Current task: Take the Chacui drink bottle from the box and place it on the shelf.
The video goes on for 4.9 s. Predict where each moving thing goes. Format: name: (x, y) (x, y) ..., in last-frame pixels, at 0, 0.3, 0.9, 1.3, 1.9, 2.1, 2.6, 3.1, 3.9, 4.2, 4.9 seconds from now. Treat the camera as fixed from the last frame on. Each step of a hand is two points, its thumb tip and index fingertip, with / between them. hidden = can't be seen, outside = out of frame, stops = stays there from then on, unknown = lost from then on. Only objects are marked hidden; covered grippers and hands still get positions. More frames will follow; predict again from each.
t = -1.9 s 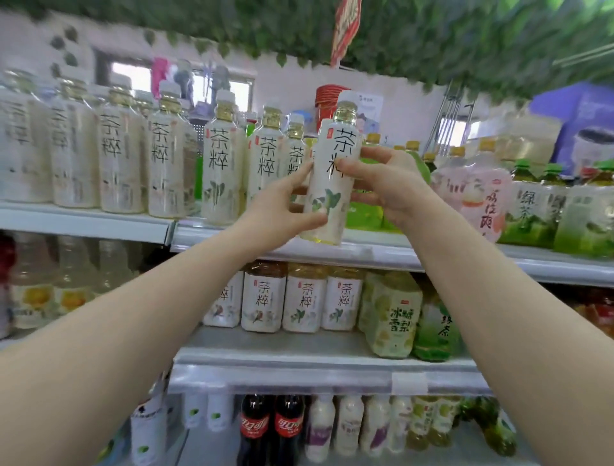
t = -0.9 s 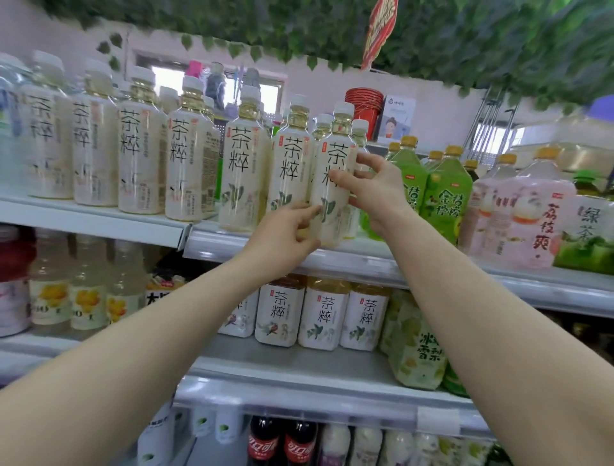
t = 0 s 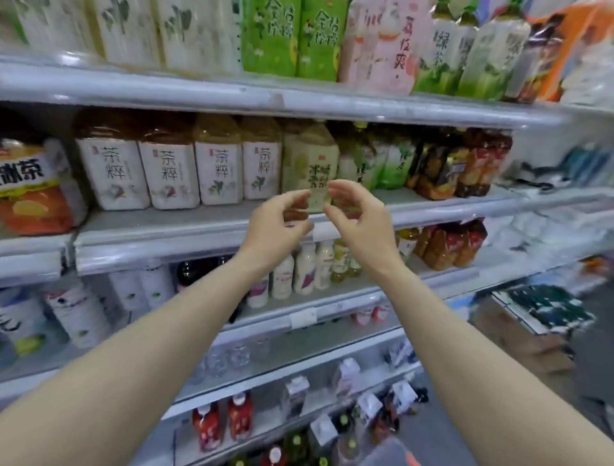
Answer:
white-label Chacui tea bottle: outside outside outside outside outside outside outside outside outside (388, 459) (348, 332)
left hand: (312, 223)/(312, 192) (362, 298)/(360, 272) (393, 431)/(397, 414) outside outside outside outside outside outside/(377, 464) outside/(380, 428) (363, 380)/(337, 304)
right hand: (328, 207)/(328, 185) (382, 287)/(381, 269) (424, 431)/(421, 413) outside outside outside outside outside outside (396, 443)/(392, 435) (353, 326)/(355, 306)

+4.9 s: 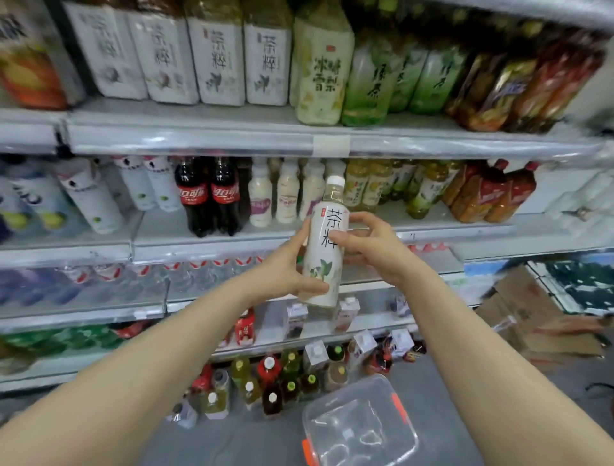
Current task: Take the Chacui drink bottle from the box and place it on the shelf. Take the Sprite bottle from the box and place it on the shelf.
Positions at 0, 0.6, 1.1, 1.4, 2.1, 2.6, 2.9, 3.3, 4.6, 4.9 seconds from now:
white-label Chacui tea bottle: (325, 245) (252, 84) outside outside outside outside outside outside outside hidden
left hand: (326, 289)/(317, 214) (269, 162)/(243, 39) outside outside outside outside outside outside outside (207, 88)/(208, 49)
right hand: (329, 237)/(339, 222) (267, 80)/(283, 59) outside outside outside outside outside outside outside (249, 99)/(256, 67)

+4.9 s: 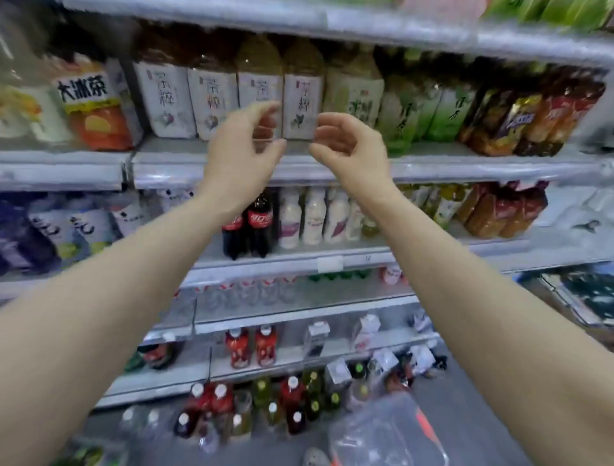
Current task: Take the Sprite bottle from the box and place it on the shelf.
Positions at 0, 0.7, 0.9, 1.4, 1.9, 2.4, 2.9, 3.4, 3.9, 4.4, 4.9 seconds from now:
left hand: (282, 142)/(281, 110) (206, 289)/(202, 259) (110, 322)/(104, 288) outside outside outside outside outside outside outside outside
right hand: (312, 148)/(317, 122) (244, 283)/(238, 257) (158, 316)/(148, 289) outside outside outside outside outside outside outside outside

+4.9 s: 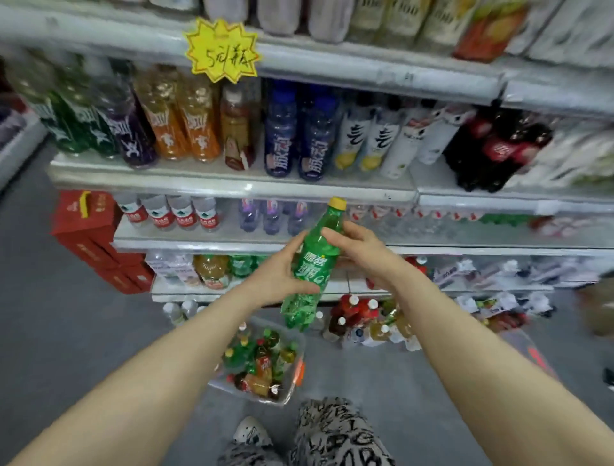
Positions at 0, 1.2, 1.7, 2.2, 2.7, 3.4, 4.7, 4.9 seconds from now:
green Sprite bottle with yellow cap: (314, 266) (604, 277) (534, 266) (489, 266) (503, 247) (505, 218) (501, 229) (501, 229)
left hand: (321, 291)/(312, 230) (610, 302)/(596, 243) (541, 283)/(529, 242) (486, 276)/(488, 247) (500, 256)/(503, 236) (491, 231)/(496, 208) (434, 274)/(438, 261) (404, 285)/(404, 272)
right hand: (321, 234)/(318, 229) outside/(604, 249) (531, 256)/(531, 257) (493, 257)/(492, 255) (500, 245)/(501, 234) (501, 224)/(510, 209) (447, 266)/(451, 257) (414, 279)/(416, 271)

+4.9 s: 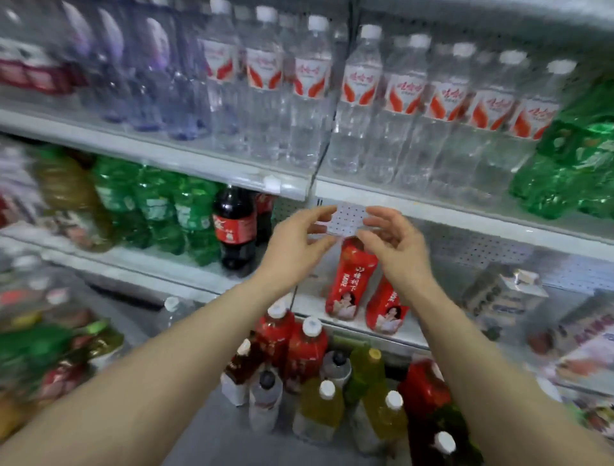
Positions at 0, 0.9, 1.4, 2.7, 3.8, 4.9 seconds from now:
green Sprite bottle with yellow cap: hidden outside (16, 345) (100, 297) (409, 265) outside
left hand: (333, 238)/(336, 206) outside (3, 363)/outside (100, 344)/(91, 303) (410, 301)/(411, 254) outside
right hand: (362, 233)/(365, 211) (17, 328)/(22, 307) (16, 340)/(27, 317) (102, 241)/(115, 243) (423, 237)/(411, 237) outside

